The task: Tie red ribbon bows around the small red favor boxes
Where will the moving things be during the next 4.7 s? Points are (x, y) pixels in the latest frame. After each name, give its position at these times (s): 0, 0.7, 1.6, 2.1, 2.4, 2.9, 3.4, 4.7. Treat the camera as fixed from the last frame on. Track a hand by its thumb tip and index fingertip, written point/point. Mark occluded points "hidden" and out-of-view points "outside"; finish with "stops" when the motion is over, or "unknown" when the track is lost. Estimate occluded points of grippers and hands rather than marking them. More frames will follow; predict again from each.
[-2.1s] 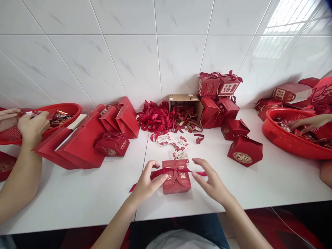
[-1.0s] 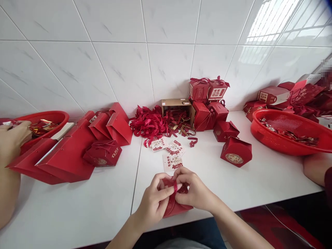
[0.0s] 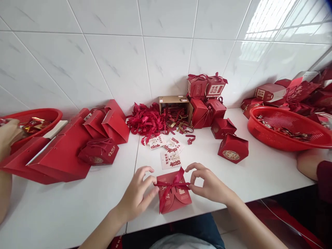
small red favor box with gold lettering: (174, 192) (210, 135) (204, 127) stops
red satin ribbon: (173, 185) (211, 129) (206, 121) stops
red satin ribbon: hidden hidden hidden hidden hidden hidden (147, 133) (243, 185)
short red ribbon scrap: hidden hidden (190, 136) (181, 139) (180, 126) hidden hidden hidden
left hand: (153, 187)/(156, 186) (211, 141)/(202, 130) (191, 140)/(188, 135) (180, 141)/(179, 145) (180, 130)/(178, 129) (170, 173)/(170, 161) (151, 129)/(149, 133) (205, 223)/(206, 209)
right hand: (192, 188)/(193, 190) (222, 129)/(226, 124) (230, 129)/(235, 123) (222, 157)/(220, 155) (187, 172)/(185, 168) (187, 176)/(184, 172) (188, 175)/(184, 174) (281, 143)/(261, 145)

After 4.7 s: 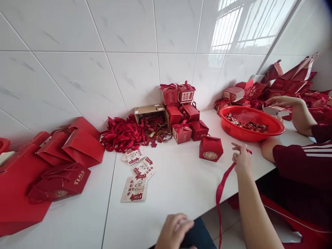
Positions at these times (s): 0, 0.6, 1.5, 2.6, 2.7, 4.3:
small red favor box with round gold emblem: (211, 148) (159, 180) (156, 181) (159, 177) (159, 177) (160, 196)
red satin ribbon: (222, 185) (200, 173) (173, 227) (178, 179) (177, 179) hidden
left hand: (190, 239)/(190, 222) (159, 192)/(142, 172) (161, 225)/(156, 242) (156, 177)/(160, 171) (156, 177)/(160, 171) (142, 185)/(145, 181)
right hand: (243, 140)/(231, 143) (193, 174)/(197, 184) (191, 229)/(187, 238) (173, 173)/(180, 185) (171, 173)/(178, 184) unknown

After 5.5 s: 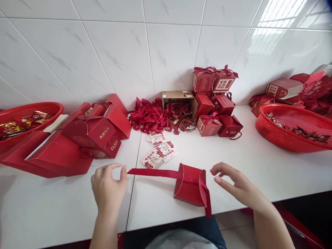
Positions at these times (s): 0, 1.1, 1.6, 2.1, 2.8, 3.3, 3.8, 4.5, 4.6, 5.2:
small red favor box with round gold emblem: (190, 185) (184, 186) (185, 186) (181, 185) (178, 195) (180, 212) (186, 208) (187, 212) (188, 213) (185, 201)
red satin ribbon: (174, 174) (189, 180) (188, 180) (183, 181) (180, 187) (183, 196) (189, 192) (187, 195) (186, 195) (187, 153)
left hand: (129, 166)/(127, 168) (158, 184)/(154, 191) (167, 197)/(167, 184) (143, 186)/(146, 181) (143, 161)/(147, 156) (149, 142)/(160, 133) (163, 142)/(168, 141) (167, 136)/(168, 143) (166, 134)/(168, 143) (190, 151)/(171, 144)
right hand: (212, 176)/(210, 175) (201, 171)/(202, 173) (203, 179)/(201, 190) (213, 174)/(208, 174) (223, 156)/(218, 151) (215, 148)/(201, 150) (249, 140)/(231, 139) (234, 133)/(215, 135) (234, 132)/(215, 135) (191, 163)/(181, 162)

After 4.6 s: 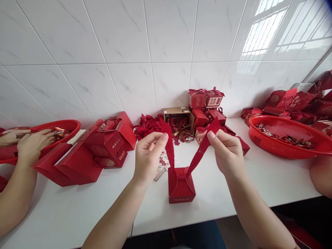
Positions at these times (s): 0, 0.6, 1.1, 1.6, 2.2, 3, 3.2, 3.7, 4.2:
red satin ribbon: (181, 176) (182, 151) (176, 166) (182, 166) (185, 176) (187, 182) (184, 182) (185, 181) (186, 185)
left hand: (167, 136)/(169, 142) (184, 149)/(171, 145) (175, 153)/(173, 150) (148, 161)/(144, 156) (174, 177)/(174, 171) (167, 174)/(166, 178) (168, 188)/(167, 191) (182, 184)/(187, 179) (181, 191)/(191, 186)
right hand: (209, 134)/(199, 137) (184, 156)/(178, 157) (189, 161)/(177, 164) (223, 159)/(216, 161) (199, 181)/(197, 166) (205, 183)/(212, 188) (206, 181)/(210, 190) (183, 181)/(187, 186) (190, 193)/(190, 192)

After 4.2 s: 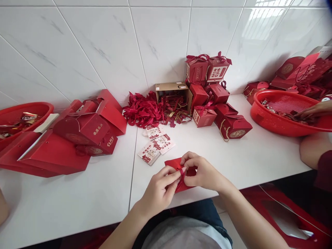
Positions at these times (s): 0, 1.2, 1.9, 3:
small red favor box with round gold emblem: (181, 174) (184, 181) (181, 180) (192, 171)
red satin ribbon: (182, 172) (183, 179) (180, 176) (193, 166)
left hand: (176, 179)/(188, 174) (175, 172)/(175, 180) (173, 173)/(165, 180) (170, 160)/(170, 147)
right hand: (186, 180)/(186, 180) (195, 175)/(196, 176) (197, 179)/(202, 182) (198, 164)/(195, 166)

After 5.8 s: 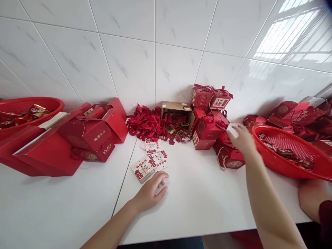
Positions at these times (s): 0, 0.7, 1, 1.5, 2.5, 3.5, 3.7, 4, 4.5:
red favor box with red cord handle: (222, 145) (222, 145) (222, 145) (223, 148) (152, 179) (152, 179) (152, 179) (154, 179) (157, 181)
red favor box with gold cord handle: (232, 158) (232, 158) (232, 158) (234, 168) (191, 174) stops
red satin ribbon: hidden hidden hidden hidden (142, 139) (175, 206) (164, 226) (156, 226) (164, 211)
left hand: (164, 189)/(169, 179) (164, 189)/(170, 180) (164, 189)/(169, 180) (162, 189)/(168, 183) (149, 137)/(147, 133) outside/(147, 246) unknown

